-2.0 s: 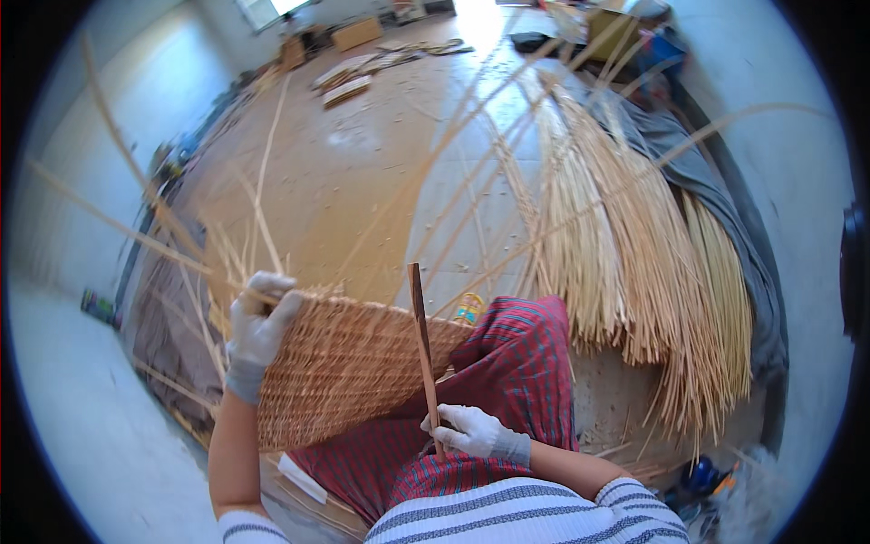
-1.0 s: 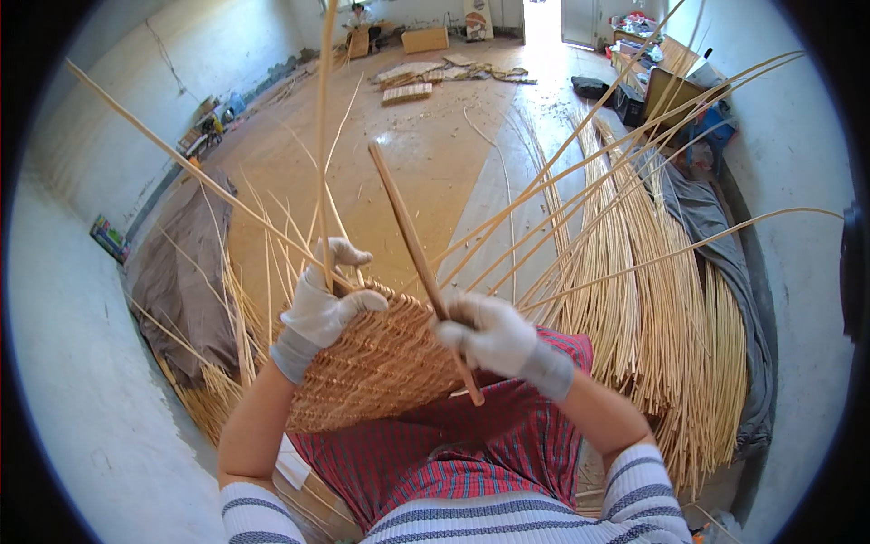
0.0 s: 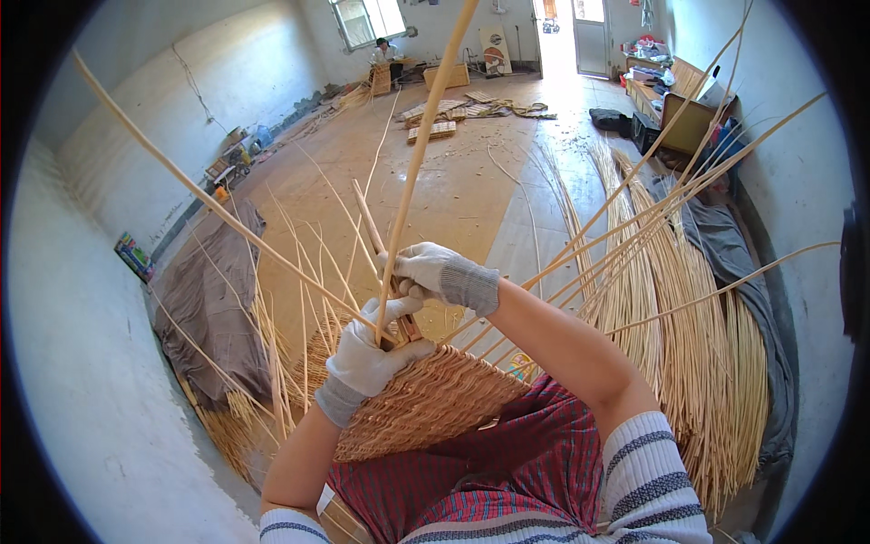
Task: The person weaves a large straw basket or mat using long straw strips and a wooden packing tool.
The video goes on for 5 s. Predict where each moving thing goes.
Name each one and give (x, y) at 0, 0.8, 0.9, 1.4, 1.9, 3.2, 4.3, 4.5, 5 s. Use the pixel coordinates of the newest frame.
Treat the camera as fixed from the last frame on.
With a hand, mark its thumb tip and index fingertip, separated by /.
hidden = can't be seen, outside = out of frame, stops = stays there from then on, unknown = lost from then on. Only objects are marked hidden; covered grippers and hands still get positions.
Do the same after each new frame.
woven wicker panel with long protruding strips: (415, 401) (427, 398) (429, 397) (430, 393) (423, 394) (429, 393) (440, 388) (442, 391) (435, 387)
short wooden stick: (382, 258) (378, 261) (378, 262) (381, 259) (383, 264) (387, 267) (399, 265) stops
left hand: (429, 351)/(415, 305) (418, 350)/(405, 307) (419, 351)/(406, 309) (425, 351)/(405, 303) (426, 351)/(409, 307) (418, 339)/(400, 301) (414, 318)/(412, 330) (412, 318)/(407, 333) (418, 335)/(410, 317)
right hand: (381, 259)/(388, 283) (379, 287)/(391, 301) (377, 289)/(391, 300) (375, 282)/(394, 301) (377, 290)/(392, 302) (540, 245)/(518, 240) (570, 222)/(549, 214) (578, 250)/(556, 238) (498, 367)/(480, 359)

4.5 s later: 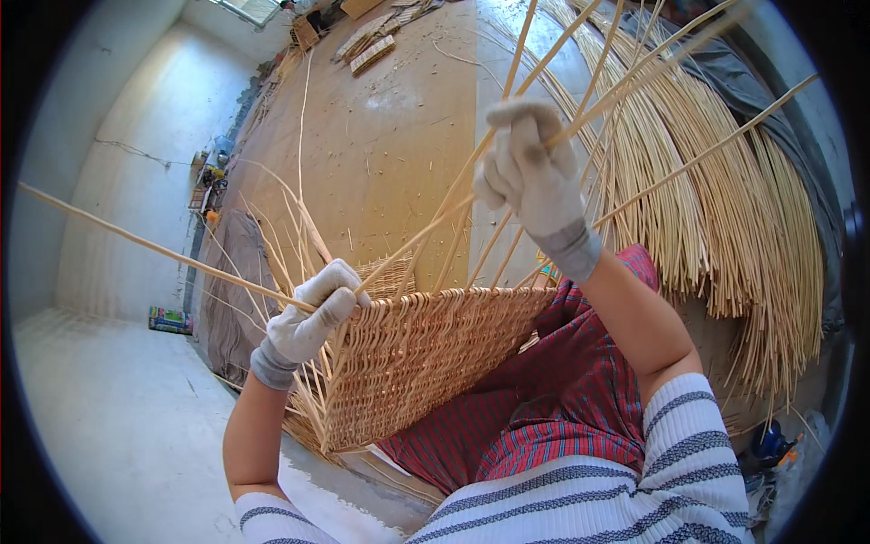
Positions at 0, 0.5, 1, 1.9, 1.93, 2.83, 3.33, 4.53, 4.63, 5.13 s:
short wooden stick: (319, 245) (321, 245) (316, 243) (335, 231) (335, 231) (332, 241) (323, 238) (313, 233) stops
left hand: (351, 294)/(361, 306) (367, 309)/(359, 286) (368, 295)/(368, 289) (380, 308)/(367, 297) (379, 306)/(365, 297) (369, 287)/(363, 285) (371, 281)/(364, 279) (386, 284)/(379, 278) (386, 287)/(382, 268) (394, 289)/(392, 271)
right hand: (526, 123)/(488, 118) (496, 296)/(474, 291) (480, 293)/(460, 293) (479, 283)/(464, 294) (482, 279)/(466, 291) (398, 298)/(414, 292) (391, 291)/(398, 274) (392, 297)/(353, 274) (395, 295)/(356, 276) (207, 273)/(219, 223)

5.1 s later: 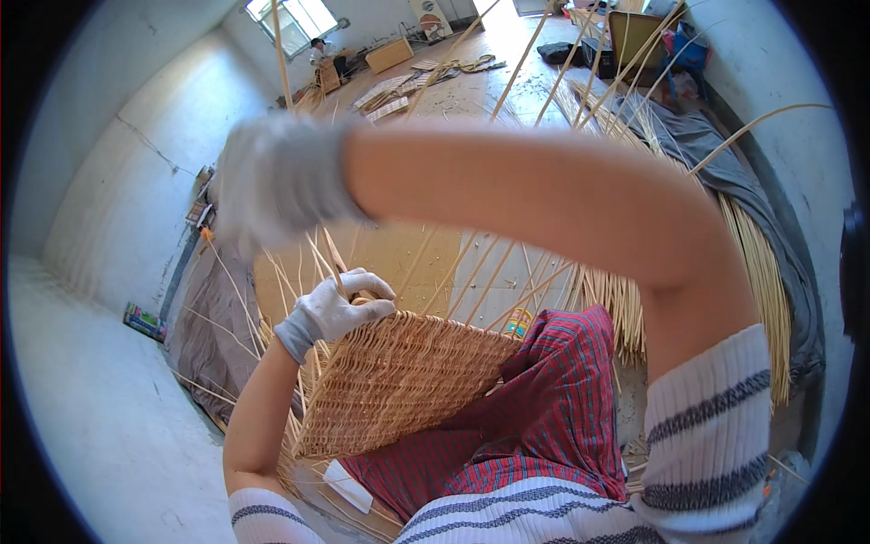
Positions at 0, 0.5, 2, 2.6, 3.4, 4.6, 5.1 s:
woven wicker panel with long protruding strips: (394, 377) (397, 372) (164, 379) (342, 312) (411, 349) (414, 361) (436, 339)
short wooden stick: (336, 256) (344, 254) hidden hidden hidden (303, 277) (295, 278)
left hand: (391, 309)/(391, 296) (393, 302)/(388, 281) (150, 373)/(143, 348) (201, 343)/(199, 326) (333, 329)/(339, 322) (343, 341)/(351, 302) (345, 359)/(356, 323)
right hand: (265, 248)/(282, 215) (482, 327)/(472, 327) (252, 210)/(261, 160) (472, 87)/outside (482, 255)/(513, 246) (383, 354)/(382, 299) (442, 27)/(417, 10)

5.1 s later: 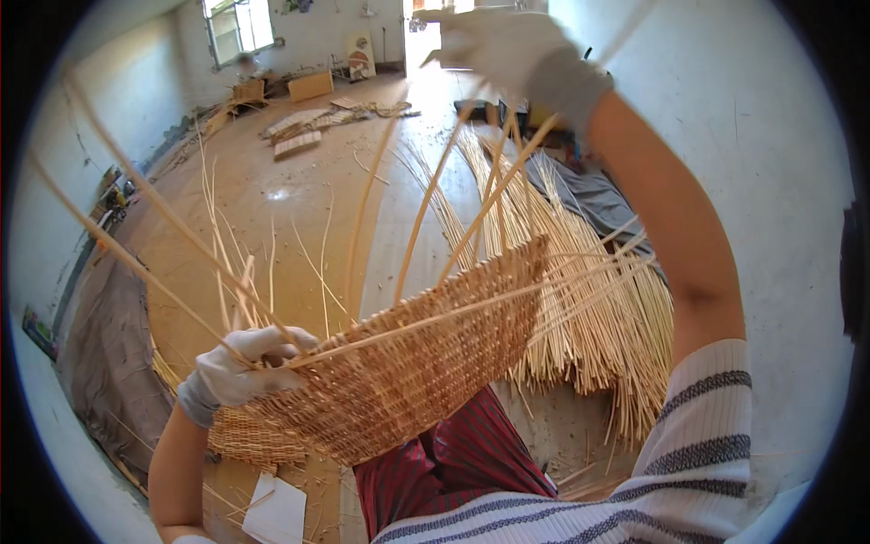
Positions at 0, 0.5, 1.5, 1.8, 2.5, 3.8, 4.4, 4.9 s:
woven wicker panel with long protruding strips: (401, 360) (367, 396) (374, 393) (365, 410) (352, 404) (367, 406) (362, 404) (369, 397)
short wooden stick: (245, 292) (215, 320) (203, 340) (194, 348) (193, 359) (194, 361) (189, 345) (184, 359)
left hand: (302, 387)/(311, 347) (290, 380)/(292, 351) (303, 388)/(295, 386) (295, 392)/(274, 353) (284, 400)/(272, 356) (318, 381)/(293, 330) (312, 376)/(304, 329) (326, 358)/(320, 332)
right hand: (454, 68)/(433, 47) (442, 332)/(434, 306) (407, 411)/(389, 404) (281, 284)/(265, 253) (342, 203)/(320, 162) (240, 301)/(247, 302) (183, 155)/(182, 119) (479, 281)/(468, 275)

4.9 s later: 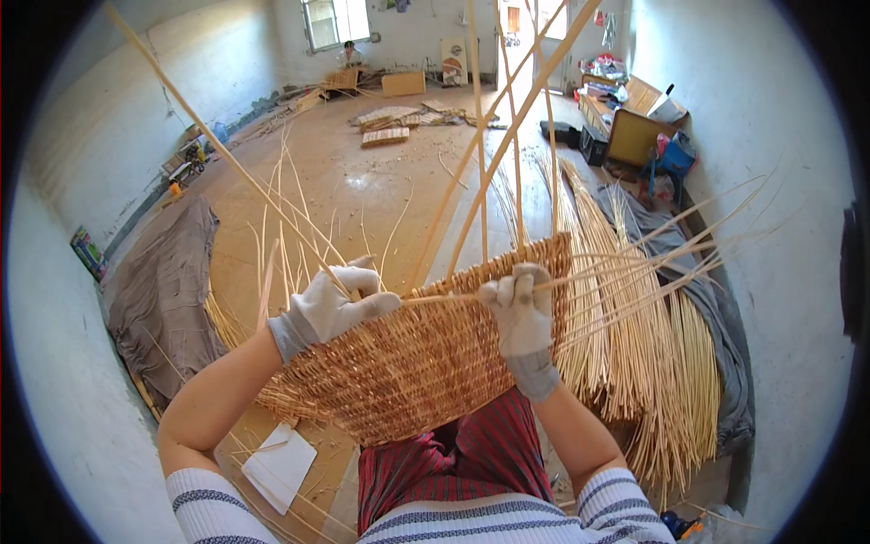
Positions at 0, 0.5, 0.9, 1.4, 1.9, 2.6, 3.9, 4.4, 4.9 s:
woven wicker panel with long protruding strips: (415, 354) (421, 356) (411, 358) (423, 355) (429, 353) (442, 352) (415, 362) (423, 358) (427, 365)
short wooden stick: (265, 286) (270, 282) (265, 284) (257, 297) (269, 285) (260, 300) (235, 333) (247, 312) (234, 320)
left hand: (388, 313)/(388, 292) (416, 309)/(413, 283) (404, 310)/(409, 277) (406, 310)/(404, 262) (406, 324)/(404, 286) (439, 309)/(399, 308) (399, 315)/(386, 303) (412, 319)/(395, 301) (444, 335)/(428, 314)
right hand: (528, 277)/(520, 270) (516, 294)/(511, 286) (456, 241)/(443, 232) (404, 211)/(402, 190) (420, 122)/(405, 97) (538, 272)/(527, 265) (367, 172)/(347, 146) (538, 256)/(520, 257) (553, 280)/(536, 274)

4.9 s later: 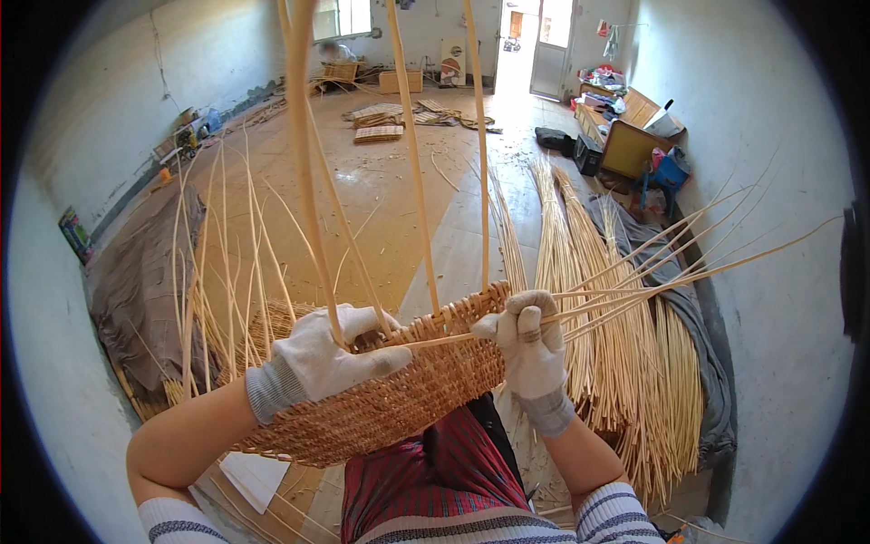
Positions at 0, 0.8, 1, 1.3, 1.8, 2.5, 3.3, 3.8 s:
short wooden stick: (188, 333) (181, 354) (186, 353) (192, 349) (187, 359) (182, 377) (207, 351) (205, 327)
left hand: (406, 362)/(392, 336) (399, 349)/(386, 295) (388, 344)/(377, 307) (392, 362)/(385, 319) (419, 354)/(393, 343) (402, 339)/(395, 287) (399, 339)/(395, 304) (449, 316)/(417, 321)
right hand: (530, 308)/(512, 300) (382, 246)/(402, 227) (324, 239)/(290, 134) (557, 264)/(548, 247) (552, 299)/(533, 287) (387, 243)/(398, 235) (575, 251)/(547, 241) (561, 261)/(540, 248)

